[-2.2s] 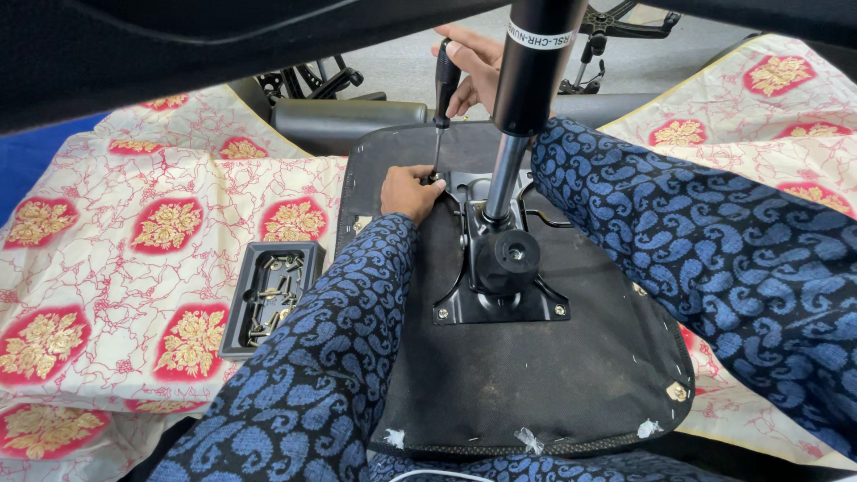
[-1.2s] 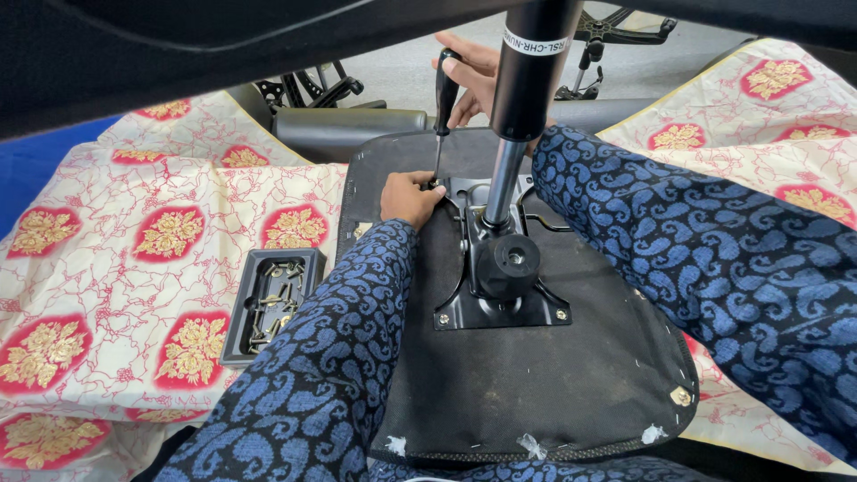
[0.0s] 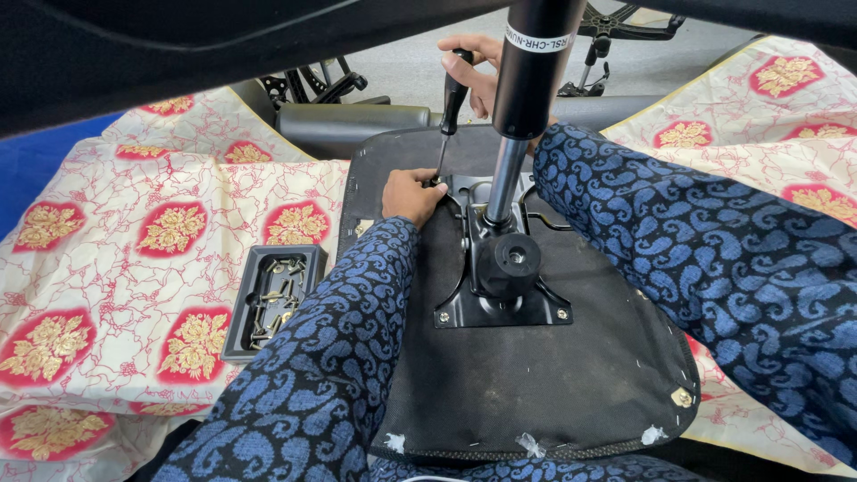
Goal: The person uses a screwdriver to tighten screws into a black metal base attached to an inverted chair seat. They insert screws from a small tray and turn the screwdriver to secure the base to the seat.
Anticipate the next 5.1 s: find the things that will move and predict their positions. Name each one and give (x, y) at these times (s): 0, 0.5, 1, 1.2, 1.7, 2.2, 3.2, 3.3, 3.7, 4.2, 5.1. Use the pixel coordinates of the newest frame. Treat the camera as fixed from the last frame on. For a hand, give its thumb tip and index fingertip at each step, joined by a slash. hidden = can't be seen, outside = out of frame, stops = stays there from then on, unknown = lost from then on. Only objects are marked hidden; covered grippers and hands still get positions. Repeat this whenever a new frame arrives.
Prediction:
left hand: (442, 187)/(435, 170) (442, 187)/(434, 170) (442, 188)/(434, 172) (441, 191)/(432, 171) (432, 214)/(433, 189) (441, 242)/(428, 193) stops
right hand: (449, 60)/(445, 38) (448, 64)/(442, 45) (443, 69)/(441, 47) (459, 55)/(445, 44) (460, 58)/(448, 50) (460, 59)/(447, 39) (459, 63)/(442, 41) (456, 68)/(442, 44) (469, 63)/(451, 38) (462, 62)/(449, 38) (470, 63)/(454, 40)

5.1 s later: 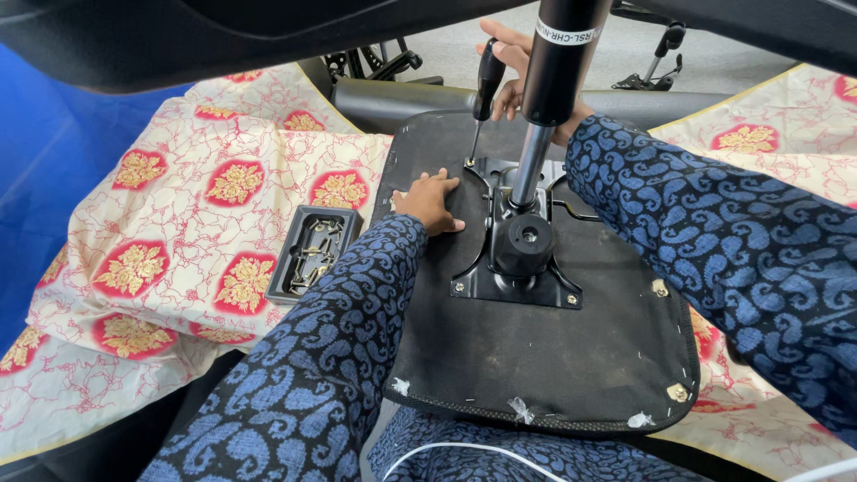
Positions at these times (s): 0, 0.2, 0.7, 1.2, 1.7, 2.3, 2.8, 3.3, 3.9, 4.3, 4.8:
left hand: (461, 230)/(455, 180) (460, 230)/(454, 179) (462, 231)/(456, 180) (463, 231)/(456, 181) (463, 231)/(459, 180) (466, 235)/(469, 153) (464, 237)/(467, 163) stops
right hand: (499, 52)/(487, 28) (482, 55)/(477, 33) (477, 53)/(476, 30) (482, 50)/(476, 28) (480, 53)/(474, 36) (487, 53)/(477, 34) (479, 52)/(472, 33) (482, 50)/(472, 35) (480, 55)/(472, 35) (479, 54)/(470, 37) (484, 68)/(490, 39)

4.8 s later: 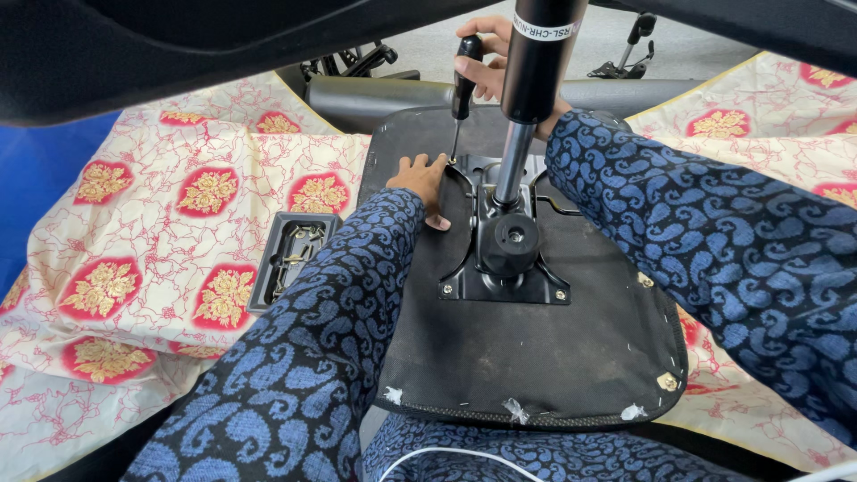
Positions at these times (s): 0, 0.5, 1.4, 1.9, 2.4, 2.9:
large black-handled screwdriver: (462, 100) (507, 111) (731, 242) (715, 256) (717, 285) (717, 285)
left hand: (444, 232)/(442, 157) (446, 224)/(433, 182) (444, 238)/(435, 191) (444, 249)/(436, 194) (441, 262)/(434, 215) (436, 276)/(432, 241)
right hand: (458, 65)/(462, 34) (541, 81)/(547, 70) (723, 253)/(746, 255) (704, 272)/(711, 260) (559, 282)/(561, 267) (550, 289)/(550, 269)

